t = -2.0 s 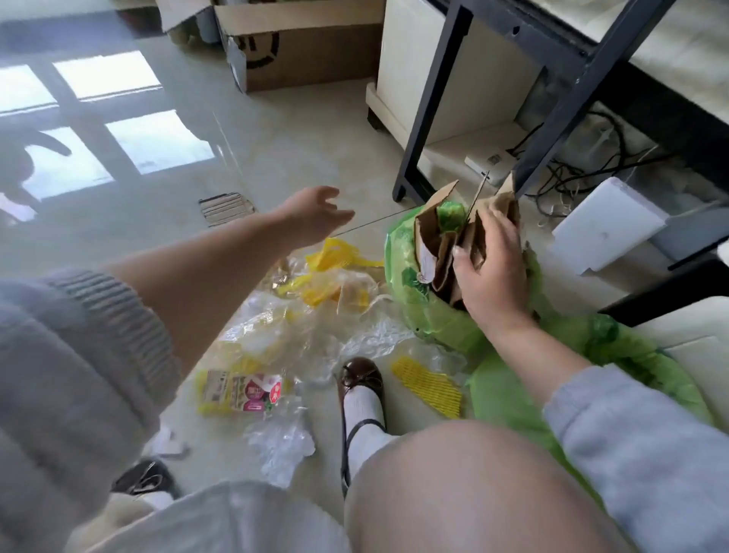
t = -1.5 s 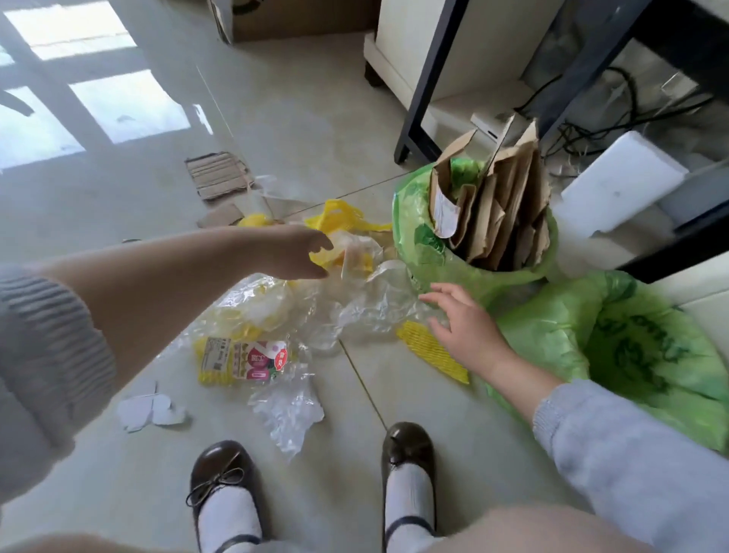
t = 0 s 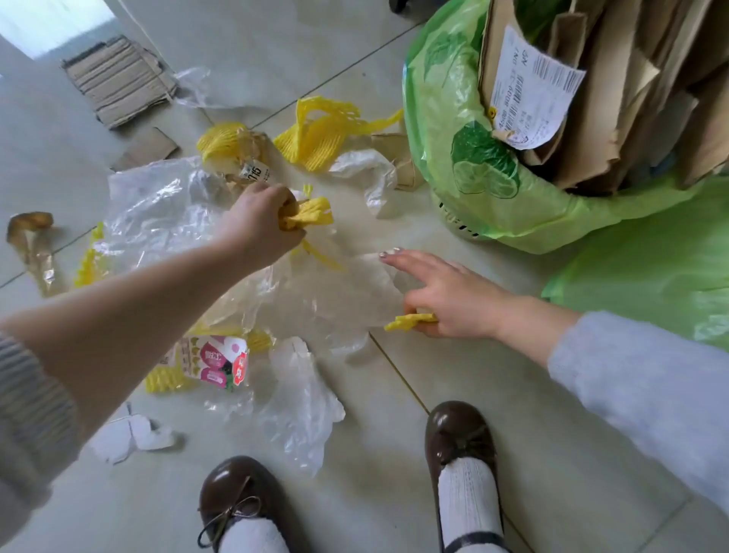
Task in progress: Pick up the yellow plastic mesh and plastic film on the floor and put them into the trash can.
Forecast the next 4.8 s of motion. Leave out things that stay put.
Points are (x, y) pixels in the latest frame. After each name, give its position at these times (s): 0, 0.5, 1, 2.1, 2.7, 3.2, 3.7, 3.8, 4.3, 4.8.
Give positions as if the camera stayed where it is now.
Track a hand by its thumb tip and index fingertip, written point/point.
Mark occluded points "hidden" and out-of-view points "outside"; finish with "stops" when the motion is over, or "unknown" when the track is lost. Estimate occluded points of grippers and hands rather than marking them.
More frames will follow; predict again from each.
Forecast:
yellow foam mesh sleeve: (410, 323) (375, 337) (494, 353) outside outside (670, 348) outside outside outside outside
translucent plastic film piece: (359, 291) (333, 322) (511, 221) hidden outside outside outside outside hidden hidden
bunched yellow foam mesh: (308, 213) (289, 247) (359, 153) hidden outside (728, 255) outside outside outside hidden
clear wrapper with pink label: (214, 360) (187, 398) (241, 355) hidden (715, 206) hidden hidden hidden hidden hidden
left hand: (301, 229)/(290, 209) (287, 267)/(281, 256) (362, 214)/(348, 173) unknown
right hand: (413, 329)/(415, 321) (389, 321)/(370, 316) (499, 283)/(500, 281) unknown

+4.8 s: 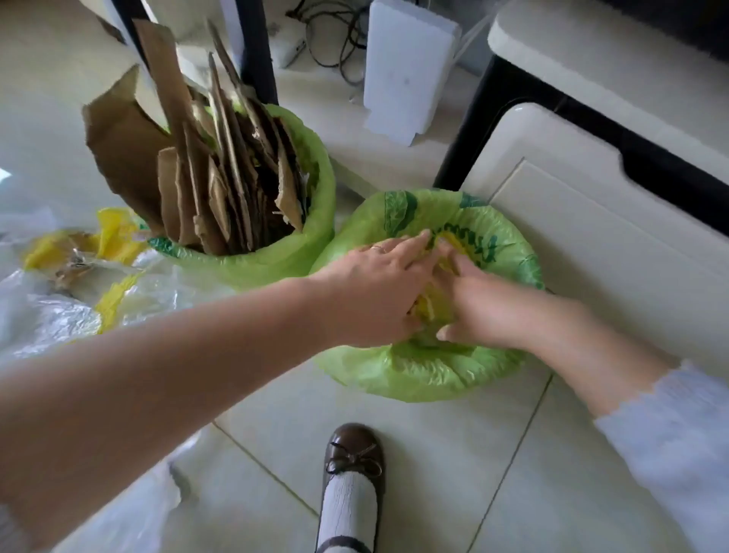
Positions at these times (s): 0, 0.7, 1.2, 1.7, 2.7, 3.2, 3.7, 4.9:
crumpled whitish plastic film: outside outside (70, 495) outside outside outside (479, 290) (422, 319)
forked yellow foam mesh: outside outside outside outside outside outside (506, 225) (426, 279)
thin clear plastic film: hidden (152, 422) (163, 423) (140, 345) (132, 325) (93, 319) (547, 211) hidden
left hand: (425, 314)/(436, 244) (65, 540)/(106, 467) (102, 505)/(122, 500) (11, 472)/(8, 454) (2, 432)/(28, 408) outside (436, 248)/(471, 188) (414, 323)/(415, 223)
right hand: (436, 334)/(417, 254) (172, 450)/(142, 412) (163, 395)/(148, 393) (135, 356)/(118, 304) (126, 329)/(142, 319) (43, 303)/(63, 296) (501, 228)/(499, 215) (407, 349)/(445, 238)

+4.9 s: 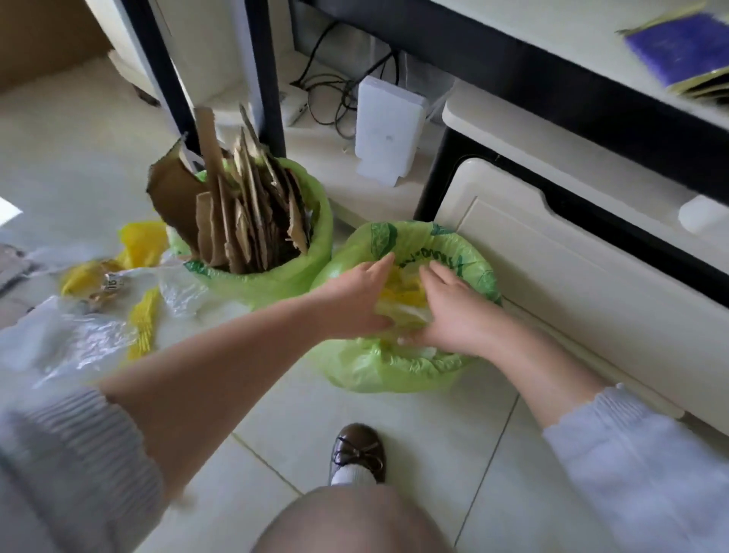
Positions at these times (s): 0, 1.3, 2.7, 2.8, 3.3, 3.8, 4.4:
large crinkled clear plastic film: (68, 345) (68, 345) (106, 314) (110, 312) (76, 306) (24, 353) (174, 364)
wide curled yellow foam mesh: (142, 243) (142, 243) (142, 280) (145, 284) (146, 292) (118, 292) (259, 350)
narrow yellow foam mesh strip: (142, 323) (142, 323) (128, 335) (135, 335) (120, 330) (105, 337) (246, 354)
twisted translucent plastic film: (180, 291) (180, 291) (150, 312) (149, 322) (148, 330) (135, 317) (300, 320)
left hand: (395, 322)/(394, 245) (55, 413)/(81, 337) (70, 309)/(85, 291) (71, 311)/(87, 291) (50, 321)/(43, 294) outside (135, 395)/(161, 350)
right hand: (390, 341)/(418, 256) (169, 304)/(137, 260) (147, 330)/(164, 320) (157, 334)/(160, 319) (164, 328)/(150, 311) (137, 331)/(147, 320) (299, 373)/(287, 363)

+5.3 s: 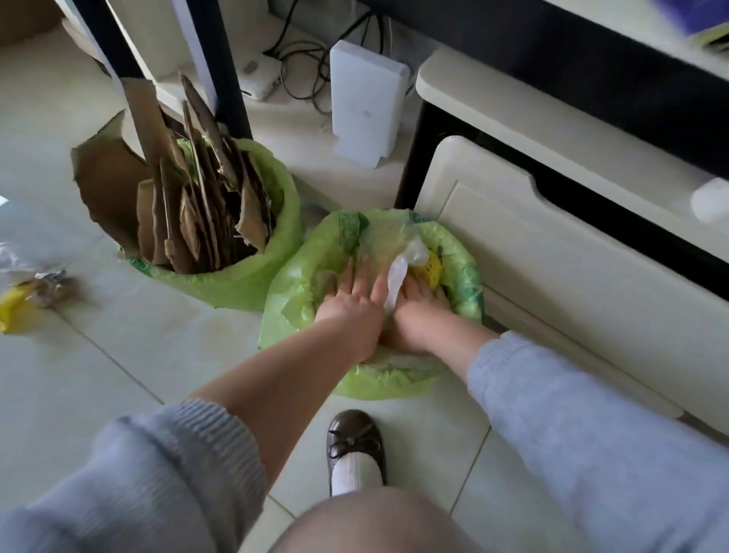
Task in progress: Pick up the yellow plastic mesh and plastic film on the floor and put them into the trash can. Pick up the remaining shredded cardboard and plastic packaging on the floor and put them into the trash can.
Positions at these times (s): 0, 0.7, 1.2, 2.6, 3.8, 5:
large crinkled clear plastic film: (385, 245) (388, 321) (286, 391) hidden hidden hidden
wide curled yellow foam mesh: (428, 269) (405, 274) (318, 402) hidden hidden hidden
long white cardboard scrap: (120, 477) (120, 477) (120, 477) (77, 489) outside outside
left hand: (354, 327)/(379, 261) (387, 330)/(381, 277) outside outside outside outside
right hand: (370, 331)/(390, 263) (382, 328)/(388, 282) (73, 496)/(62, 428) (58, 473)/(68, 466) outside outside

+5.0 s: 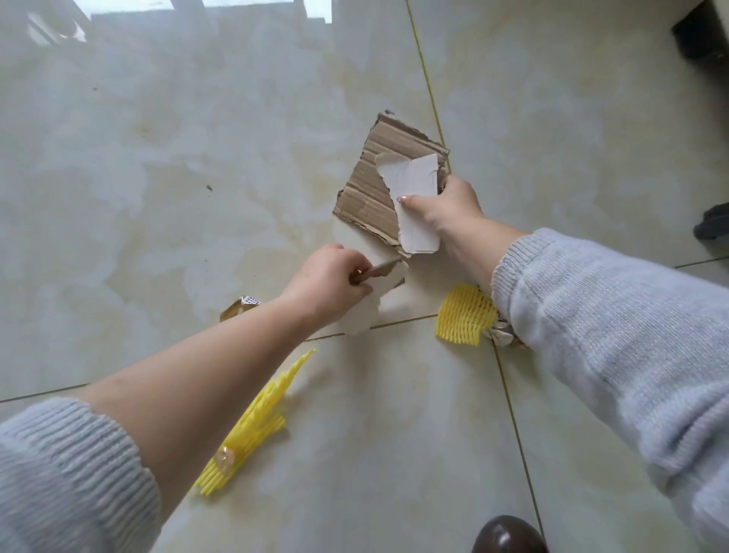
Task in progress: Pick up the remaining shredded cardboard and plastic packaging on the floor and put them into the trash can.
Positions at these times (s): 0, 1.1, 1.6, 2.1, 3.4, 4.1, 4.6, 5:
long white cardboard scrap: (412, 200) hidden hidden hidden hidden outside hidden hidden
square corrugated cardboard piece: (382, 182) hidden hidden hidden outside outside hidden hidden
small brown cardboard rectangle: (378, 271) hidden hidden hidden outside outside hidden hidden

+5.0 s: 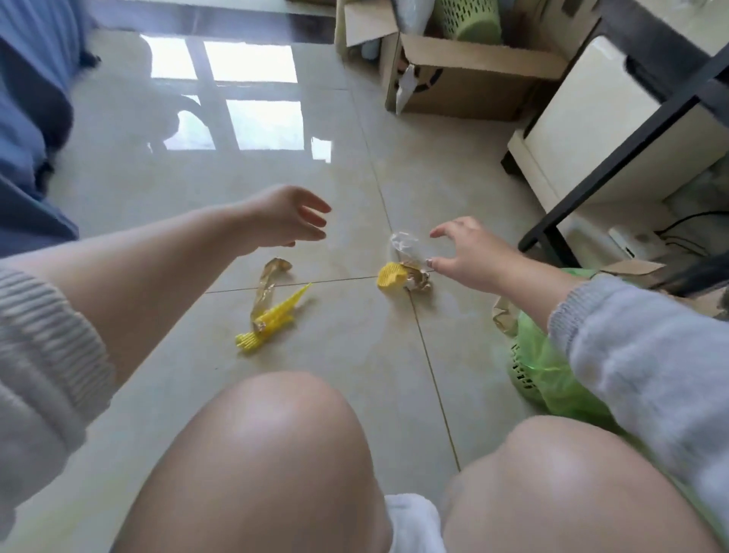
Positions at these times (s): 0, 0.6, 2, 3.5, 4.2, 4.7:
small yellow mesh with brown tape: (401, 276) (404, 278) (400, 307) (651, 310) (615, 350) (605, 373)
crumpled tan cardboard piece: (505, 316) hidden (463, 296) outside (680, 373) (667, 348)
left hand: (327, 233)/(333, 212) (399, 269)/(407, 261) (426, 266)/(423, 261) (717, 283)/(691, 269) (655, 324)/(662, 312) (633, 321)/(637, 312)
right hand: (426, 256)/(431, 230) (479, 279)/(490, 268) (454, 305)/(481, 278) outside (727, 331)/(717, 323) (666, 373)/(673, 345)

